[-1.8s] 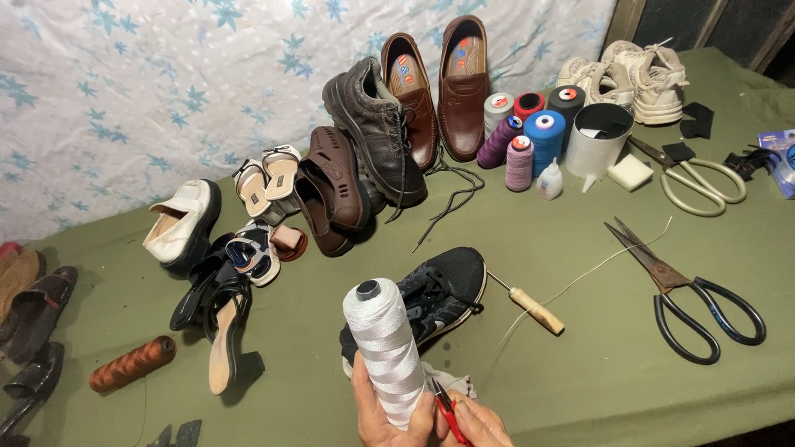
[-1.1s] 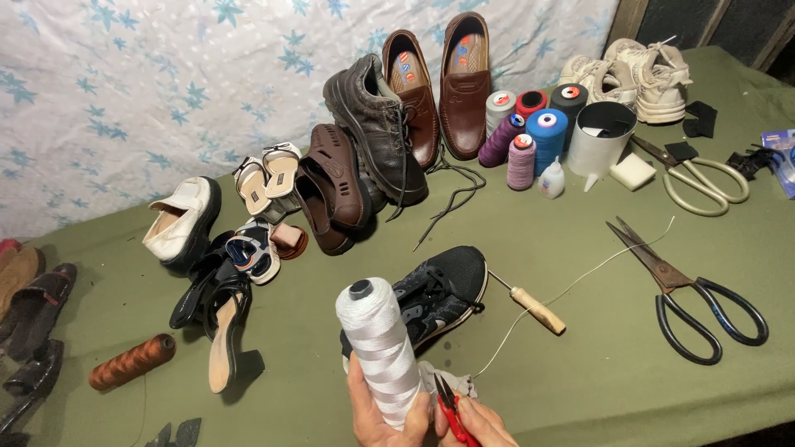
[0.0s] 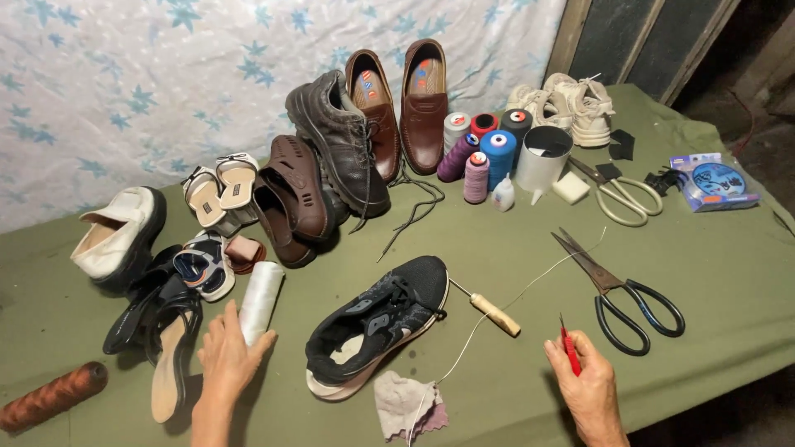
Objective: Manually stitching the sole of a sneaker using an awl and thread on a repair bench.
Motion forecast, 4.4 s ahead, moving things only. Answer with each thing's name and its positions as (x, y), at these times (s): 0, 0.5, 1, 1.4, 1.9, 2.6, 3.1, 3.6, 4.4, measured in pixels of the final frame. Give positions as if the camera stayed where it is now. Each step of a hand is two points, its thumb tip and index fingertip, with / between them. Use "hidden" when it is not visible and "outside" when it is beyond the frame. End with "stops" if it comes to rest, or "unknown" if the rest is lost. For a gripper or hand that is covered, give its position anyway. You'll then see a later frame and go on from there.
red thread snips: (570, 349) (568, 308) (555, 330) stops
wooden-handled awl: (489, 310) (489, 310) (489, 310) (489, 310) (489, 310) (489, 310) (481, 302) (529, 246) (436, 391)
length of white thread: (509, 304) (509, 304) (483, 319) (478, 331) (489, 337) (497, 336) (473, 357) (481, 333) (485, 332)
left hand: (270, 334)/(230, 304) (437, 397)/(413, 383) (404, 401)/(397, 406) (393, 410)/(391, 420) (395, 421)/(391, 436) (412, 419)/(417, 415) (399, 408)/(405, 408) (378, 397)/(384, 395) (393, 397)/(397, 400)
right hand: (550, 346)/(556, 359) (562, 322)/(576, 304) (497, 345)/(499, 318) (402, 411)/(398, 396) (424, 396)/(429, 417) (429, 410)/(432, 434) (481, 306)/(500, 304) (522, 254)/(530, 248) (418, 406)/(426, 410)

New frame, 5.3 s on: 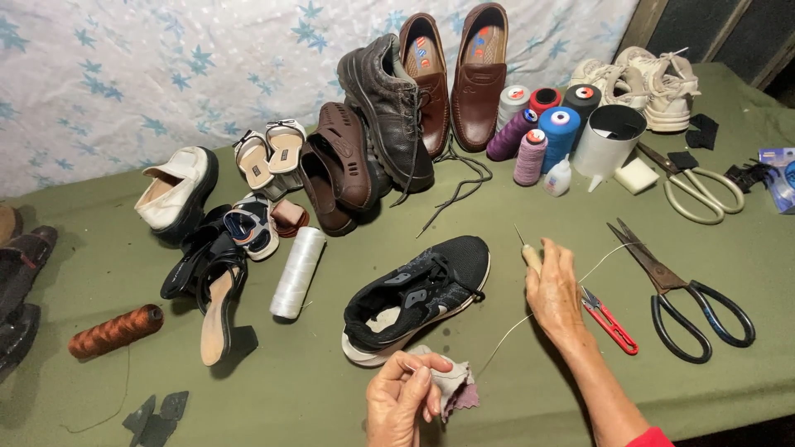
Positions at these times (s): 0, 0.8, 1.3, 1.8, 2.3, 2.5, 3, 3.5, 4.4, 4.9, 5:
wooden-handled awl: (532, 258) (500, 280) stops
length of white thread: (519, 323) (533, 314) (530, 317) (494, 339) (512, 332) (514, 331) (518, 327) (512, 330) (513, 329) (510, 329) (523, 323)
left hand: (426, 367)/(422, 378) (441, 383)/(440, 384) (451, 392)/(457, 393) (434, 389)/(443, 394) (426, 378)/(439, 358) (449, 395)/(456, 371) (447, 381)/(455, 381) (448, 378)/(457, 373) (451, 390)/(459, 395) (447, 388)/(450, 393) (445, 386)/(448, 389)
right hand: (533, 268)/(542, 245) (463, 366)/(443, 346) (430, 372)/(436, 377) (467, 328)/(472, 338) (462, 400)/(458, 402) (455, 387)/(447, 388) (467, 370)/(453, 353) (464, 382)/(465, 376) (457, 383)/(454, 384) (461, 370)/(458, 366) (468, 367)/(462, 350)

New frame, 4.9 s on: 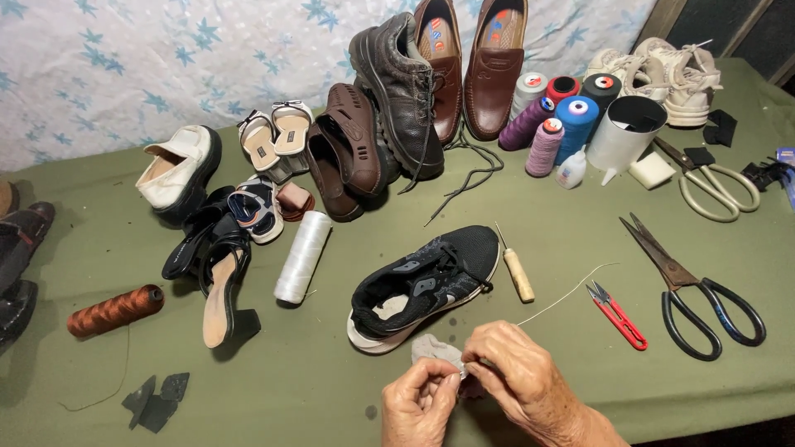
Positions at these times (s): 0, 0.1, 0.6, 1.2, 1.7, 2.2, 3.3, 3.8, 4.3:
right hand: (474, 361)/(471, 357) (482, 359)/(476, 341) (486, 380)/(469, 368) (478, 368)/(475, 378) (478, 364)/(477, 373) (477, 368)/(473, 375) (468, 377)/(469, 378) (469, 382)/(464, 381) (471, 377)/(454, 369)

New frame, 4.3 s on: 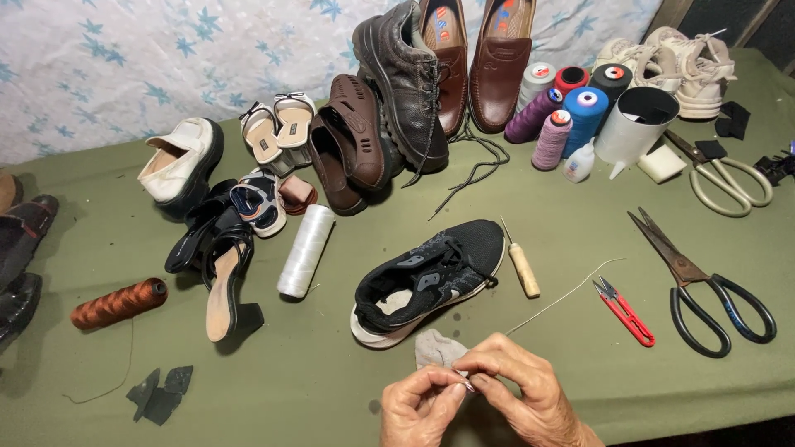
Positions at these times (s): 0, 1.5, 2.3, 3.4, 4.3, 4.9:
length of white thread: (527, 320) (528, 324) (526, 326) (524, 324) (509, 310) (507, 312)
left hand: (462, 386)/(465, 389) (461, 389)/(465, 391) (458, 387)/(462, 387) (453, 384)/(456, 390) (449, 386)/(448, 380) (447, 383)/(451, 382)

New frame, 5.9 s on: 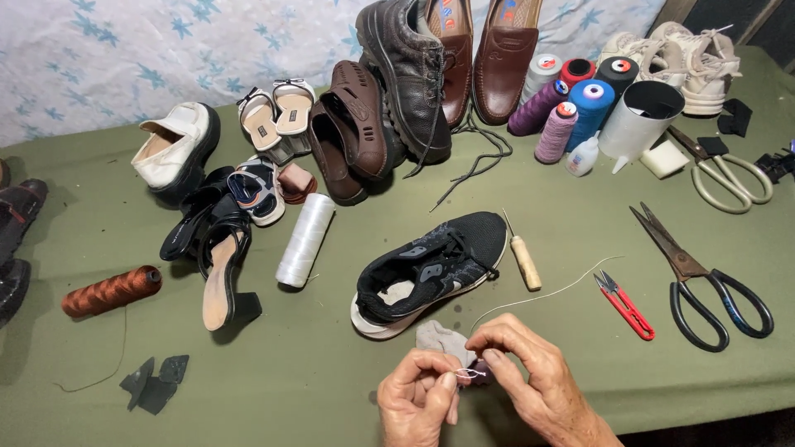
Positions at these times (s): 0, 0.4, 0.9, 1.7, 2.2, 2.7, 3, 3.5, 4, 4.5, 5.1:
length of white thread: (517, 303) (516, 303) (515, 302) (538, 299) (515, 311) (544, 301) (518, 312) stops
left hand: (451, 373)/(454, 376) (462, 382)/(461, 389) (469, 375)/(464, 379) (461, 386)/(467, 389) (461, 370)/(471, 363) (465, 371)/(468, 374) (464, 369)/(469, 368) (458, 366)/(463, 369) (467, 375)/(470, 380) (462, 363)/(468, 372) (466, 366)/(470, 363)
right hand: (488, 351)/(472, 353) (473, 365)/(473, 372) (472, 359)/(473, 368) (494, 331)/(496, 340) (477, 372)/(480, 380) (500, 340)/(484, 324) (478, 365)/(473, 355) (482, 369)/(473, 361) (479, 367)/(464, 355) (475, 365)/(471, 355) (490, 356)/(481, 353)

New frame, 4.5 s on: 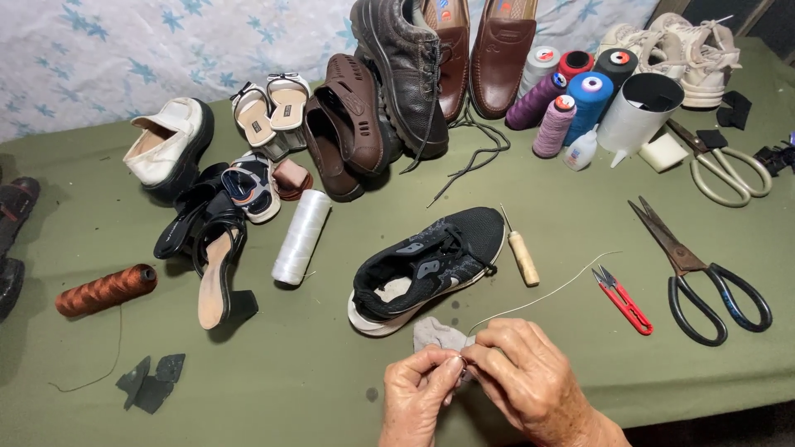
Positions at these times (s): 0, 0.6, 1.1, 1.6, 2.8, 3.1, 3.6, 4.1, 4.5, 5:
left hand: (459, 360)/(466, 369) (464, 362)/(468, 360) (460, 362)/(466, 368) (458, 363)/(456, 366) (463, 371)/(459, 375) (463, 372)/(458, 377) (463, 369)/(459, 376) (458, 367)/(456, 372) (463, 371)/(461, 374) (469, 374)/(464, 369)
right hand: (472, 363)/(468, 352) (487, 353)/(479, 350) (479, 356)/(474, 355) (484, 368)/(474, 363) (484, 367)/(473, 362) (484, 372)/(473, 364) (484, 370)/(474, 365) (493, 378)/(483, 364) (483, 377)/(478, 364) (484, 368)/(481, 365)

